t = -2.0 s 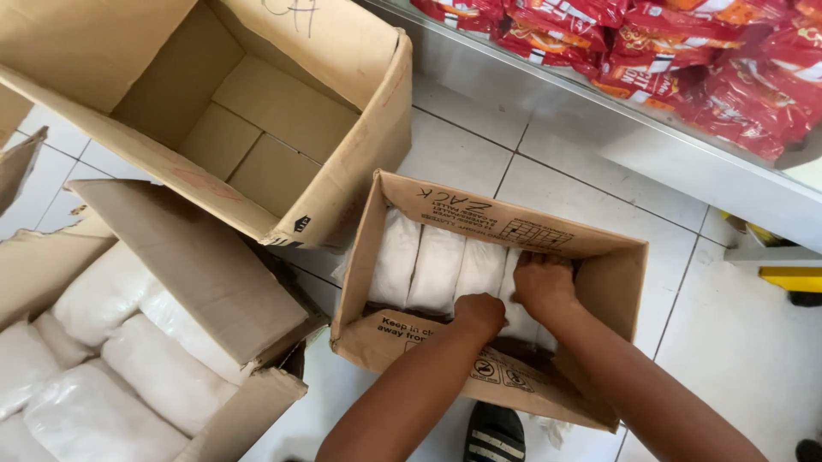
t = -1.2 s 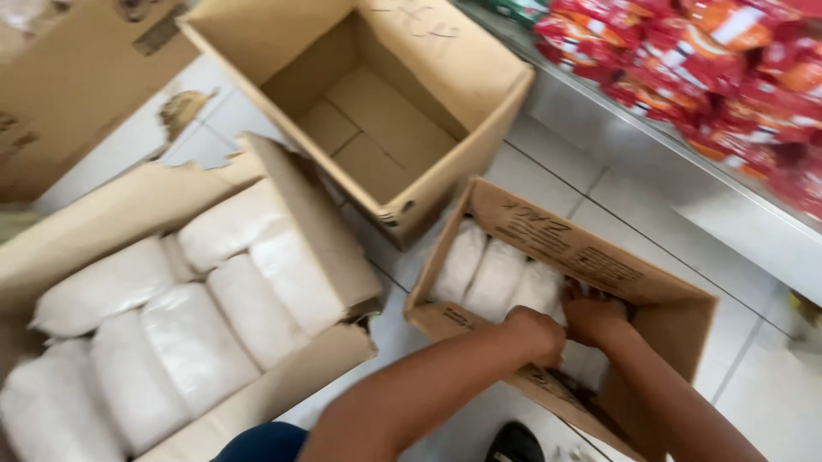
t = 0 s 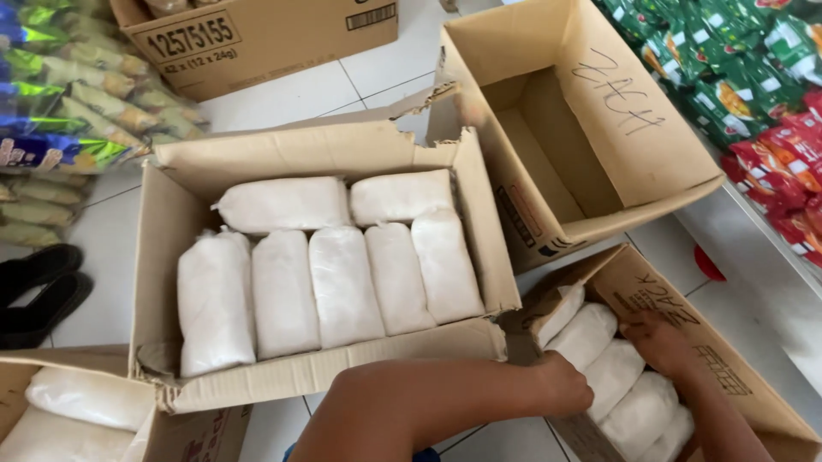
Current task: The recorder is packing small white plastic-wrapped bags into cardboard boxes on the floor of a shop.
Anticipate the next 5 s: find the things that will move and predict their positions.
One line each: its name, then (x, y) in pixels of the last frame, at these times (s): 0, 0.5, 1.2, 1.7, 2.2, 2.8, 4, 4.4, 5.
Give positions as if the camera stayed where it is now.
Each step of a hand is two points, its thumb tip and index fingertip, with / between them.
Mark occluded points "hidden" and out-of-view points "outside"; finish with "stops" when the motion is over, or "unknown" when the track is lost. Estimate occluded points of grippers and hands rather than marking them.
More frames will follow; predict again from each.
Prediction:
white plastic-wrapped bag: (344, 286) (344, 286) (344, 286) (363, 252) (544, 258) (600, 344) (583, 312) (595, 307) (589, 298)
left hand: (550, 401)/(554, 396) (467, 305)/(460, 287) (350, 283)/(322, 266) (358, 293)/(340, 259) (514, 286)/(504, 207) (593, 350)/(587, 315) (561, 359)/(562, 332) (560, 361)/(563, 326) (540, 360)/(558, 325)
right hand: (626, 325)/(625, 321) (546, 252)/(541, 232) (372, 286)/(384, 266) (367, 290)/(387, 269) (551, 274)/(556, 249) (602, 341)/(591, 339) (569, 307)/(578, 301) (571, 318)/(592, 304) (568, 323)/(590, 295)

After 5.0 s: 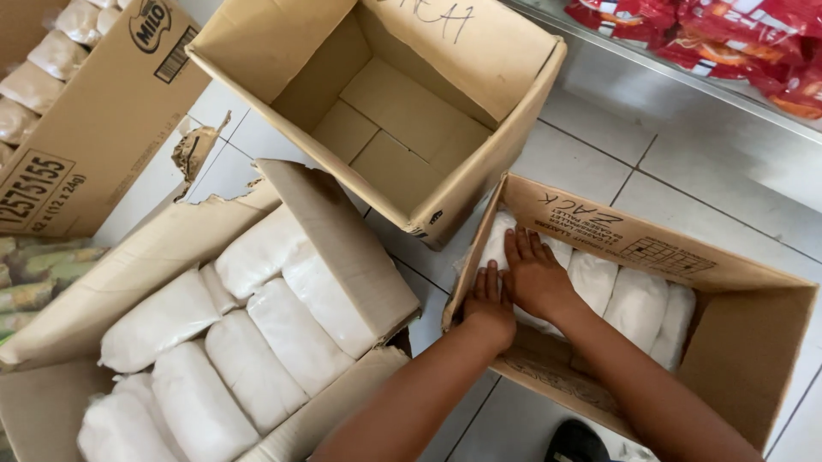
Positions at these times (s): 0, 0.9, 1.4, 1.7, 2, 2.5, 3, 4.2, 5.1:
white plastic-wrapped bag: (159, 321) (159, 321) (159, 321) (159, 321) (175, 317) (174, 319) (116, 330) (554, 262) (550, 279)
left hand: (500, 320)/(504, 274) (506, 317)/(508, 296) (162, 326)/(140, 302) (137, 339)/(102, 344) (154, 335)/(121, 346) (154, 338)/(115, 342) (59, 355)/outside (554, 265)/(554, 236) (540, 282)/(549, 242)
right hand: (504, 273)/(512, 231) (509, 284)/(489, 252) (237, 318)/(227, 282) (209, 300)/(216, 272) (205, 300)/(228, 268) (203, 311)/(230, 297) (170, 331)/(198, 286) (542, 287)/(540, 266) (552, 276)/(552, 272)

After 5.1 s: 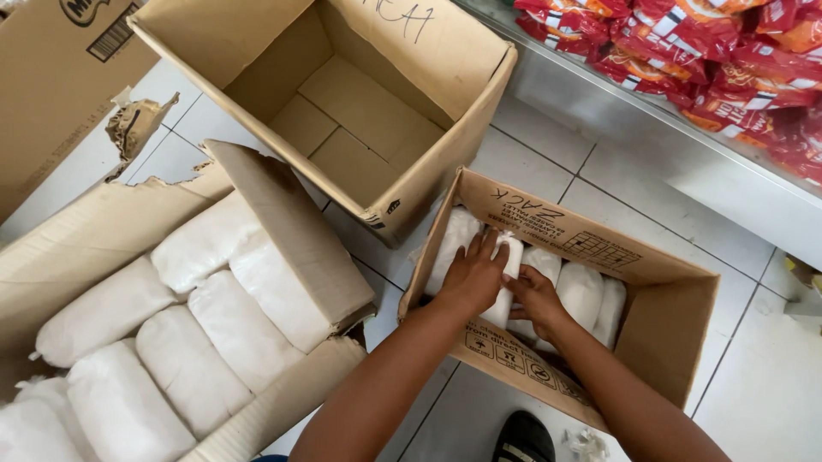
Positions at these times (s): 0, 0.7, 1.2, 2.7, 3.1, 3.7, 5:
white plastic-wrapped bag: (502, 278) (498, 275) (495, 276) (491, 263) stops
white plastic-wrapped bag: (36, 434) (36, 434) (36, 434) (36, 434) outside outside (557, 285)
left hand: (494, 281)/(503, 244) (488, 313)/(500, 258) (470, 325)/(499, 260) (36, 401)/outside (57, 407)/(12, 429) outside (563, 270)/(541, 250)
right hand: (505, 276)/(505, 272) (507, 272)/(510, 264) (497, 323)/(510, 253) (120, 450)/(120, 409) outside/(102, 420) outside/(110, 456) (555, 289)/(558, 271)

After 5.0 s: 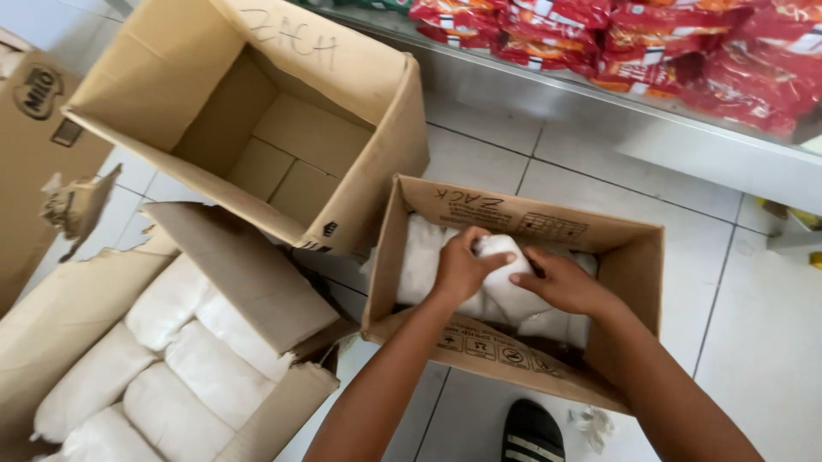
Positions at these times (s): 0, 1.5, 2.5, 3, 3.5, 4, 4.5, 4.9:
white plastic-wrapped bag: (109, 440) (109, 440) (109, 440) (109, 440) (138, 456) outside (278, 367) (527, 259)
left hand: (513, 260)/(493, 245) (468, 342)/(506, 275) (249, 412)/(243, 353) (117, 423)/(48, 431) (145, 421)/(78, 431) outside (292, 405)/(177, 343) (543, 275)/(515, 229)
right hand: (512, 280)/(517, 261) (519, 266)/(525, 281) (381, 315)/(378, 306) (160, 442)/(167, 407) outside/(168, 413) outside/(108, 453) (315, 399)/(304, 343) (521, 297)/(527, 250)

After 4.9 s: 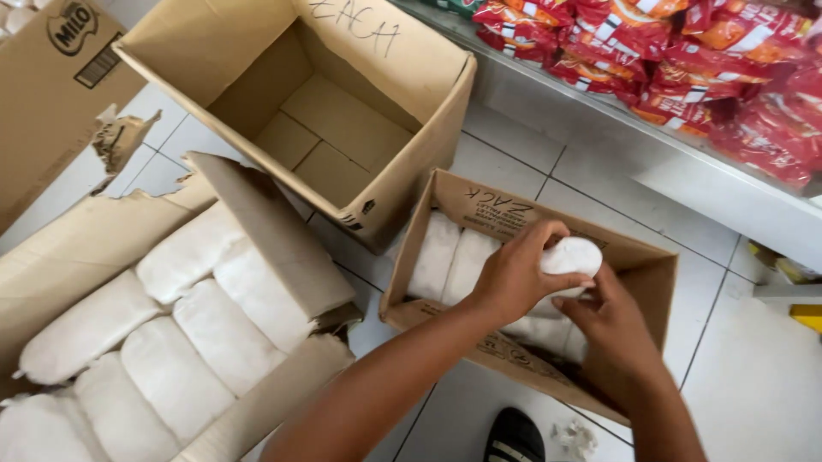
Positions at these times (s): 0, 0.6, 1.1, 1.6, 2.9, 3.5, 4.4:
white plastic-wrapped bag: (568, 267) (563, 294) (562, 289) (560, 284) (560, 291) (523, 288) (523, 288)
left hand: (586, 284)/(561, 236) (582, 274)/(562, 255) (568, 272)/(566, 256) (557, 274)/(563, 256) (538, 294)/(542, 252) (504, 342)/(515, 315) (203, 247)/(164, 238)
right hand: (553, 304)/(562, 259) (576, 303)/(593, 266) (557, 320)/(580, 285) (546, 328)/(563, 282) (552, 317)/(575, 282) (554, 305)/(559, 296) (202, 246)/(181, 212)

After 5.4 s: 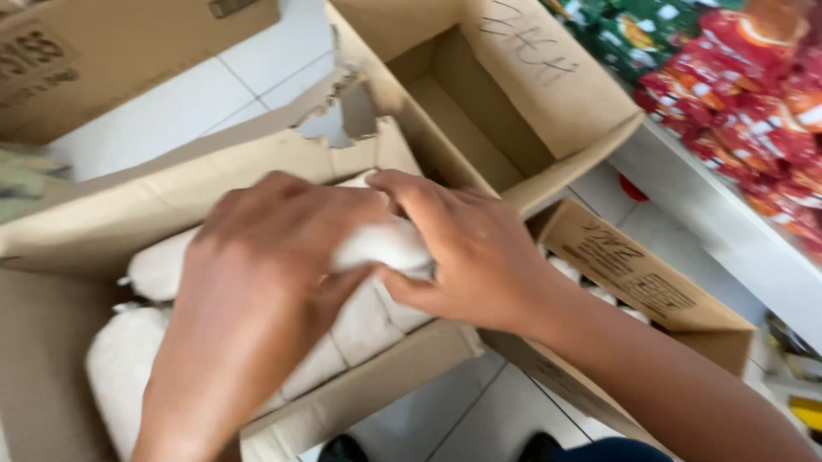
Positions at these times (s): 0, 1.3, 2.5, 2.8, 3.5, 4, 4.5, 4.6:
white plastic-wrapped bag: (379, 241) (635, 357) (648, 357) (642, 351) (642, 363) stops
left hand: (372, 269)/(374, 205) (625, 407)/(621, 349) (613, 416)/(616, 361) (603, 410)/(615, 356) (569, 381)/(600, 344) (593, 373)/(592, 365) (530, 397)/(523, 379) (540, 407)/(520, 390)
right hand: (381, 267)/(389, 194) (631, 350)/(662, 322) (639, 363)/(647, 338) (639, 396)/(642, 346) (614, 416)/(634, 365) (615, 406)/(622, 370) (580, 432)/(576, 397) (578, 434)/(574, 407)

